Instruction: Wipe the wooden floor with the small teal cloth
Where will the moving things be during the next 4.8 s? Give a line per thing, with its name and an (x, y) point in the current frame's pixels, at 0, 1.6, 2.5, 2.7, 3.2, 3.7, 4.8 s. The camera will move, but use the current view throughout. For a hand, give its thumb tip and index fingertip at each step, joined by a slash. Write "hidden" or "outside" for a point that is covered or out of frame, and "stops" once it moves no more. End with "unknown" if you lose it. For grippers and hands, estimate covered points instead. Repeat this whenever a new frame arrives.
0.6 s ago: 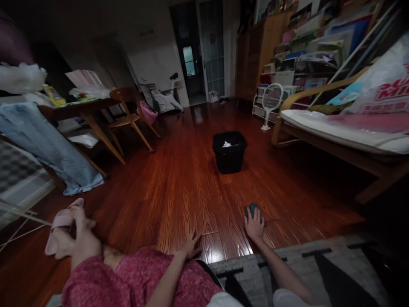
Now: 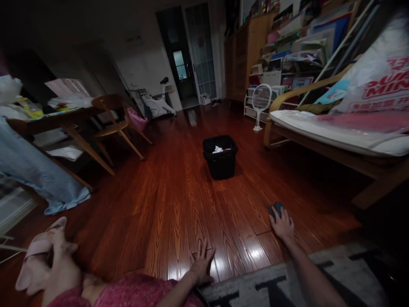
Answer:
small teal cloth: (277, 212) (216, 182) (276, 193) (269, 195) (249, 202) (223, 224) (206, 244)
left hand: (217, 289)/(214, 248) (117, 244)/(133, 243) (236, 276)/(225, 234) (235, 275)/(223, 230) (230, 264)/(218, 228) (211, 264)/(209, 237) (191, 267)/(189, 246)
right hand: (271, 216)/(274, 208) (211, 187)/(212, 181) (268, 193)/(272, 188) (261, 196)/(264, 190) (242, 208)/(244, 200) (221, 238)/(218, 225) (202, 257)/(200, 243)

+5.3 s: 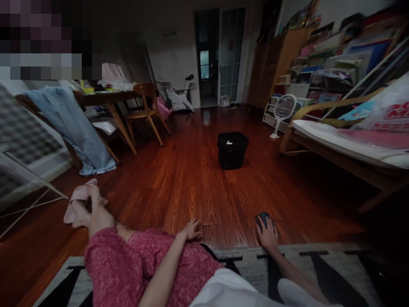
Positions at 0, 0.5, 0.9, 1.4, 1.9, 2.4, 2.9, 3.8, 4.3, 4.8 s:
small teal cloth: (263, 221) (204, 224) (258, 217) (218, 225) (256, 215) (220, 226) (247, 211) (236, 208) (242, 224) (220, 212)
right hand: (258, 226)/(259, 218) (203, 238)/(199, 227) (254, 224)/(254, 215) (213, 236)/(212, 224) (253, 221)/(251, 213) (217, 237)/(215, 226) (244, 216)/(243, 208) (234, 215)/(232, 208) (234, 232)/(236, 221) (221, 221)/(217, 213)

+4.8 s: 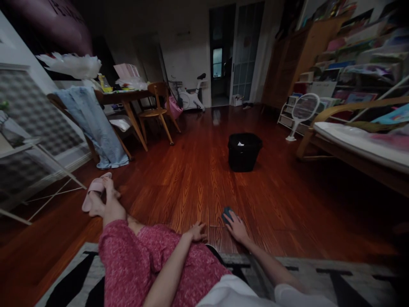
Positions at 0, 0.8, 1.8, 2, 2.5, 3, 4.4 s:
small teal cloth: (228, 215) (224, 227) (223, 226) (220, 216) (262, 231) (218, 216) (265, 218)
right hand: (228, 225)/(224, 216) (220, 239)/(218, 228) (220, 237)/(219, 225) (220, 226)/(216, 217) (254, 235)/(256, 226) (219, 226)/(215, 217) (259, 222)/(259, 214)

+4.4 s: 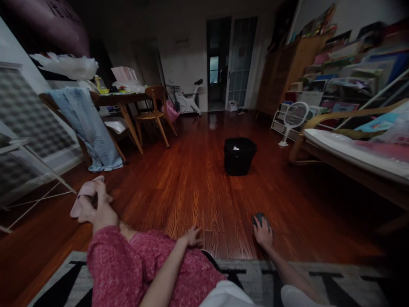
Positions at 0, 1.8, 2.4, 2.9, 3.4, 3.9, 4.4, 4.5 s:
small teal cloth: (259, 222) (207, 229) (266, 239) (208, 229) (273, 234) (210, 232) (261, 234) (256, 239)
right hand: (254, 225)/(254, 218) (208, 240)/(203, 231) (257, 241)/(260, 232) (209, 240)/(204, 230) (266, 237)/(268, 229) (208, 243)/(205, 231) (254, 241)/(255, 229) (247, 243)/(250, 231)

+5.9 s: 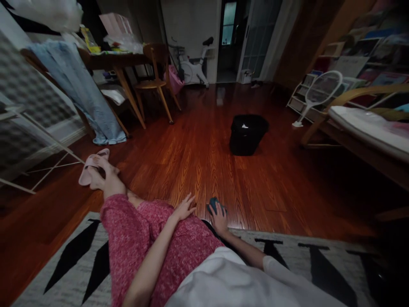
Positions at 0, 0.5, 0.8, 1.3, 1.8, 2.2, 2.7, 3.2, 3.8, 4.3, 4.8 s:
small teal cloth: (215, 206) (264, 204) (276, 218) (214, 200) (252, 207) (234, 200) (253, 212) (228, 195) (231, 208) (237, 195) (237, 209)
right hand: (212, 215)/(210, 205) (259, 209)/(259, 201) (265, 217)/(272, 209) (215, 209)/(211, 201) (245, 212)/(246, 203) (234, 208)/(231, 199) (245, 216)/(248, 207) (228, 203)/(224, 195) (225, 215)/(225, 206) (234, 201)/(232, 193) (230, 214)/(232, 206)

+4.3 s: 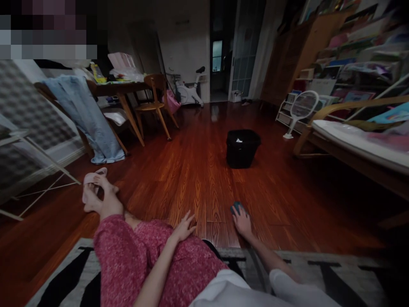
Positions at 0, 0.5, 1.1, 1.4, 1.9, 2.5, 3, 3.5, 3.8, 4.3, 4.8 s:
small teal cloth: (237, 210) (238, 225) (247, 210) (273, 231) (203, 224) (303, 233) (262, 207) (223, 208) (259, 207) (227, 204) (225, 213)
right hand: (235, 216)/(232, 208) (231, 232)/(233, 222) (245, 216)/(243, 208) (262, 230)/(267, 222) (201, 236)/(198, 225) (294, 232)/(296, 224) (255, 206)/(258, 201) (223, 216)/(219, 207) (254, 212)/(253, 204) (223, 210)/(222, 202) (226, 212)/(222, 208)

